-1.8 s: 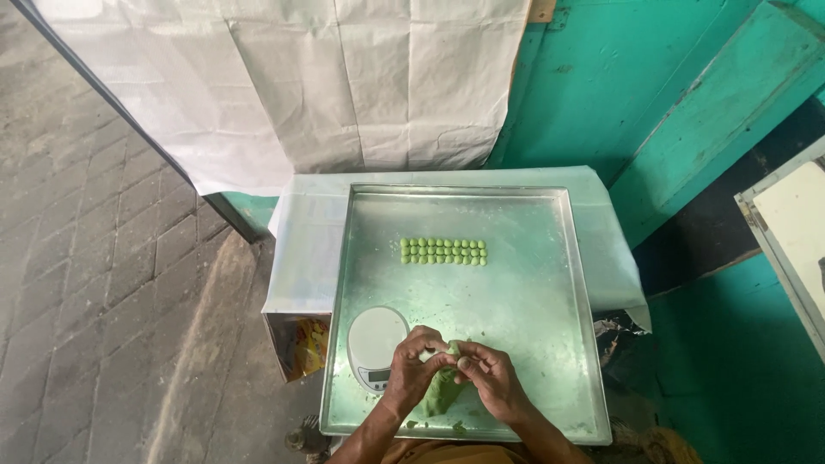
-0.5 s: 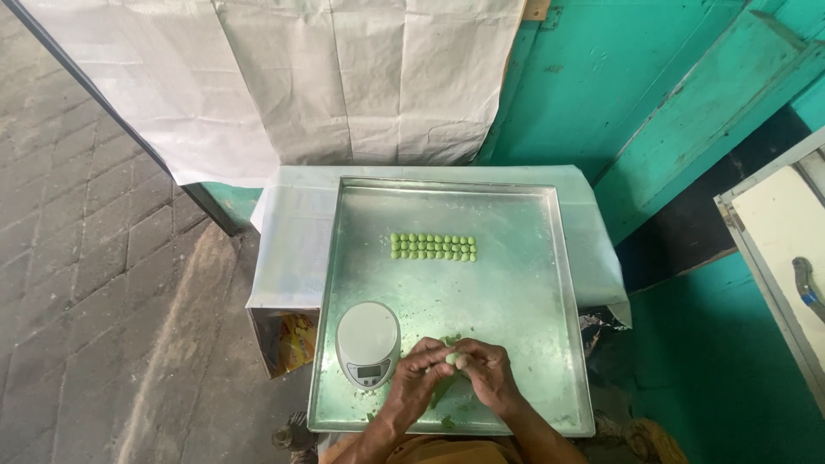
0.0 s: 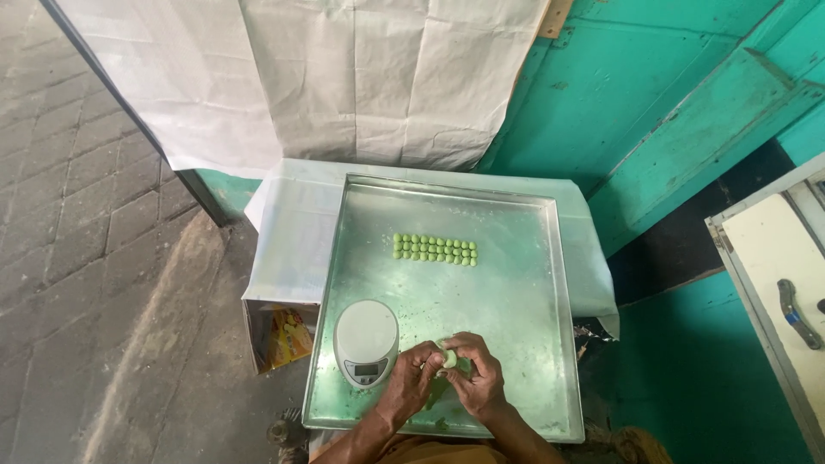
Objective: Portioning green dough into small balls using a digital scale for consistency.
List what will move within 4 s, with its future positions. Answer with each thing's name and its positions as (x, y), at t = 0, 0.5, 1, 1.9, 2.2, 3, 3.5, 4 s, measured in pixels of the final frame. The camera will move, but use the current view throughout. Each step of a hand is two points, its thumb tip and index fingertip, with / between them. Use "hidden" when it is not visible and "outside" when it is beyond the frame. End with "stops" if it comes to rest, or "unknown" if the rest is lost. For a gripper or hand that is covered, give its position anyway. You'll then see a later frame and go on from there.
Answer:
left hand: (442, 354)/(443, 373) (442, 355)/(449, 347) (454, 358)/(455, 338) (452, 362)/(459, 348) (443, 352)/(447, 356) (440, 356)/(443, 359) (459, 364)/(455, 364) (458, 355)/(461, 346)
right hand: (442, 367)/(448, 351) (458, 351)/(449, 342) (455, 351)/(442, 354) (460, 356)/(456, 354) (448, 361)/(445, 350) (452, 360)/(451, 353) (463, 356)/(451, 367) (459, 357)/(449, 351)

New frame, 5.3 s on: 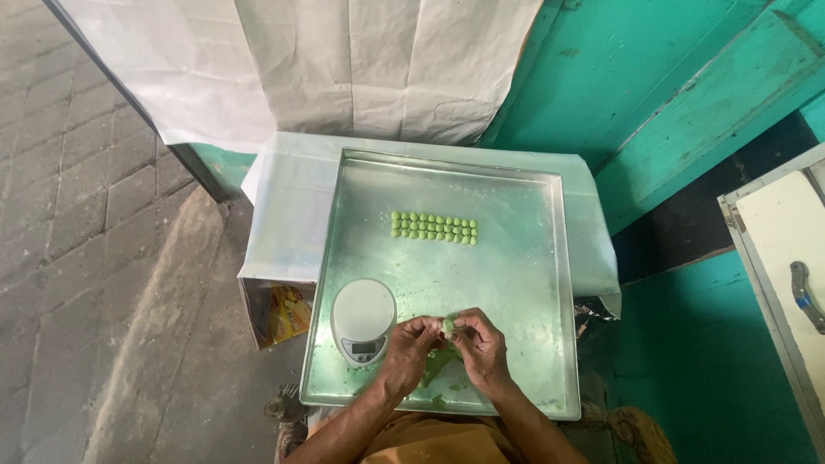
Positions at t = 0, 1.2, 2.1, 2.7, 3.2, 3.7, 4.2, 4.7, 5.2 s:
small green dough ball: (447, 326) (455, 323) (446, 329) (415, 322) (447, 333) (456, 338) (448, 335) (448, 335) (440, 327)
left hand: (440, 324)/(447, 332) (454, 327)/(457, 317) (455, 331)/(452, 317) (421, 325)/(420, 313) (444, 336)/(449, 319) (452, 340)/(456, 339) (450, 337)/(449, 334) (438, 335)/(449, 357) (435, 333)/(438, 339)
right hand: (450, 333)/(453, 323) (471, 315)/(448, 327) (452, 336)/(453, 325) (462, 344)/(458, 340) (455, 335)/(450, 326) (459, 340)/(451, 334) (448, 345)/(446, 331) (452, 336)/(451, 327) (440, 333)/(438, 324)

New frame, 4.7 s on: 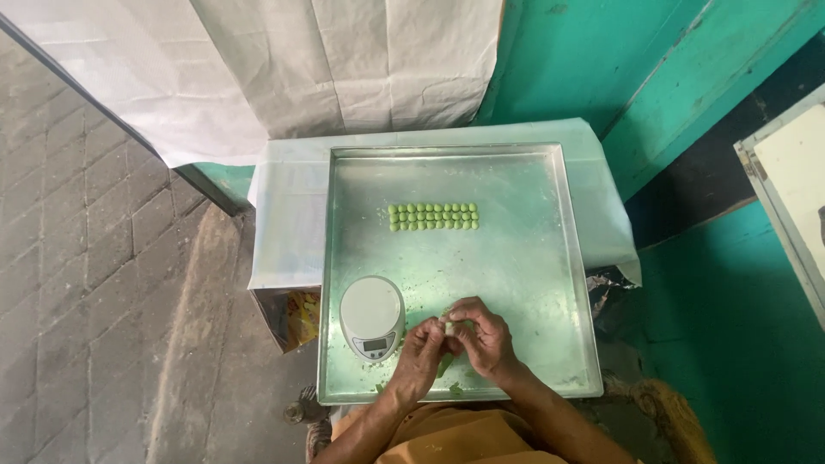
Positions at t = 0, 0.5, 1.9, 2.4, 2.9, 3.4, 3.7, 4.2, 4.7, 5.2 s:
small green dough ball: (449, 327) (441, 320) (455, 345) (450, 340) (446, 327) (453, 330) (439, 333) (450, 328) (458, 334) (448, 332)
left hand: (437, 329)/(453, 349) (435, 327)/(440, 332) (450, 335)/(453, 350) (442, 329)/(449, 356) (445, 337)/(454, 338) (462, 346)/(446, 326) (438, 334)/(439, 350) (448, 332)/(448, 347) (451, 330)/(457, 341) (440, 324)/(447, 339)
right hand: (453, 328)/(452, 319) (443, 325)/(441, 316) (452, 350)/(451, 332) (445, 349)/(454, 331) (451, 328)/(448, 320) (458, 334)/(449, 329) (444, 336)/(442, 319) (456, 336)/(453, 326) (459, 331)/(456, 333) (449, 339)/(442, 323)

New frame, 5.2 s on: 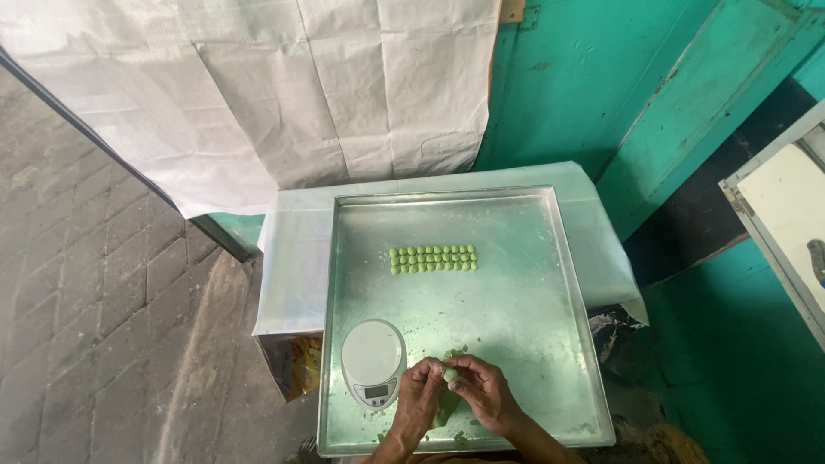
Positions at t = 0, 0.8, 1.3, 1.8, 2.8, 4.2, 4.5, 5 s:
small green dough ball: (450, 375) (435, 373) (433, 375) (442, 370) (450, 371) (443, 366) (447, 366) (455, 373)
left hand: (442, 366)/(449, 382) (427, 370)/(433, 364) (414, 365)/(431, 390) (436, 367)/(445, 388) (447, 370)/(456, 371) (431, 373)/(442, 370) (437, 366)/(441, 382) (449, 365)/(449, 392)
right hand: (451, 382)/(444, 366) (436, 380)/(434, 380) (434, 377)/(431, 370) (447, 374)/(438, 359) (451, 380)/(455, 360) (453, 372)/(450, 360) (456, 371)/(455, 364) (450, 381)/(454, 368)

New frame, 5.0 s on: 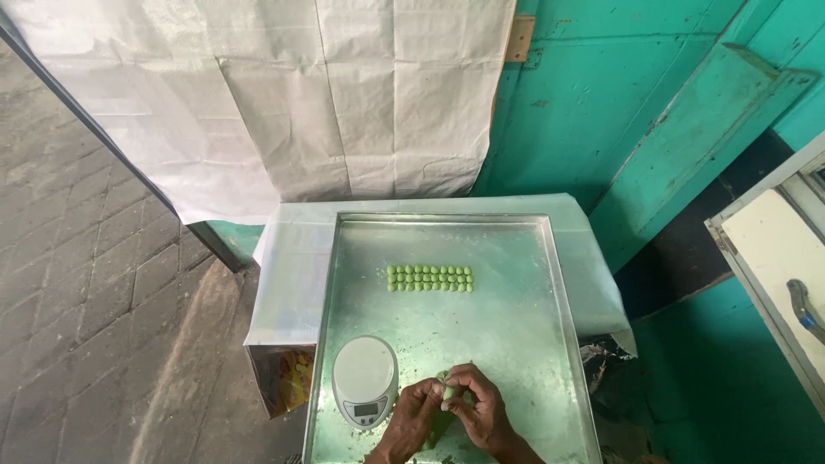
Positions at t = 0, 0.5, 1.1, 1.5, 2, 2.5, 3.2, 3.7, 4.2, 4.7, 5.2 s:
left hand: (444, 383)/(442, 411) (442, 384)/(443, 410) (435, 388)/(440, 399) (429, 385)/(430, 395) (434, 384)/(437, 381) (442, 381)/(442, 380) (436, 381)/(442, 408) (436, 386)/(445, 381) (434, 391)/(438, 376) (436, 383)/(440, 396) (440, 388)/(444, 405)
right hand: (443, 400)/(447, 387) (452, 399)/(449, 387) (449, 389)/(445, 390) (443, 391)/(440, 380) (446, 388)/(444, 375) (451, 385)/(441, 379) (448, 393)/(446, 379) (445, 386)/(443, 380) (443, 380)/(436, 383) (447, 388)/(439, 377) (452, 391)/(444, 388)

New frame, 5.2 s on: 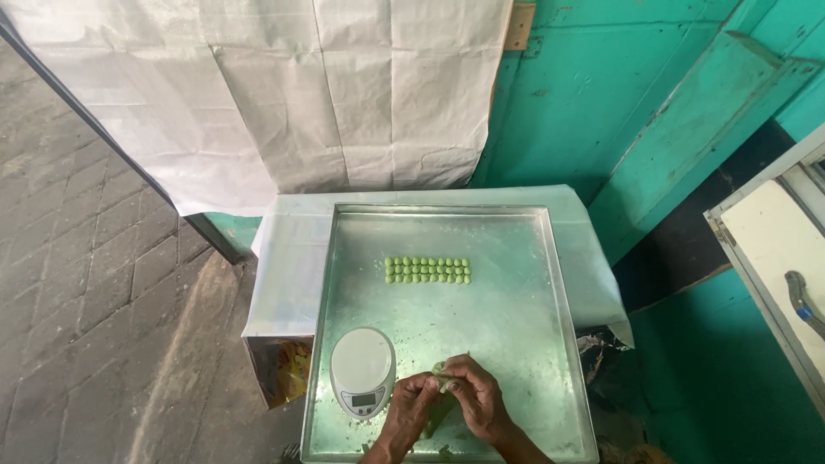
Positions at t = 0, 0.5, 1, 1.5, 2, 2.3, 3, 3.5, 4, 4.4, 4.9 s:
small green dough ball: (443, 383) (441, 381) (433, 377) (435, 376) (435, 373) (439, 377) (444, 382) (429, 382) (431, 382) (433, 379) (449, 403)
left hand: (438, 378)/(442, 395) (435, 381)/(442, 386) (426, 372)/(432, 378) (425, 370)/(438, 385) (432, 375)/(433, 370) (431, 370)/(445, 385) (443, 385)/(458, 397) (422, 371)/(429, 388) (426, 383)/(437, 383) (422, 377)/(435, 391) (456, 400)/(455, 404)
right hand: (450, 382)/(442, 379) (448, 385)/(445, 376) (437, 384)/(438, 373) (441, 379)/(437, 367) (440, 375)/(432, 378) (440, 385)/(442, 373) (450, 383)/(444, 377) (435, 390)/(434, 377) (439, 379)/(430, 374) (439, 379)/(439, 378) (482, 367)/(469, 334)

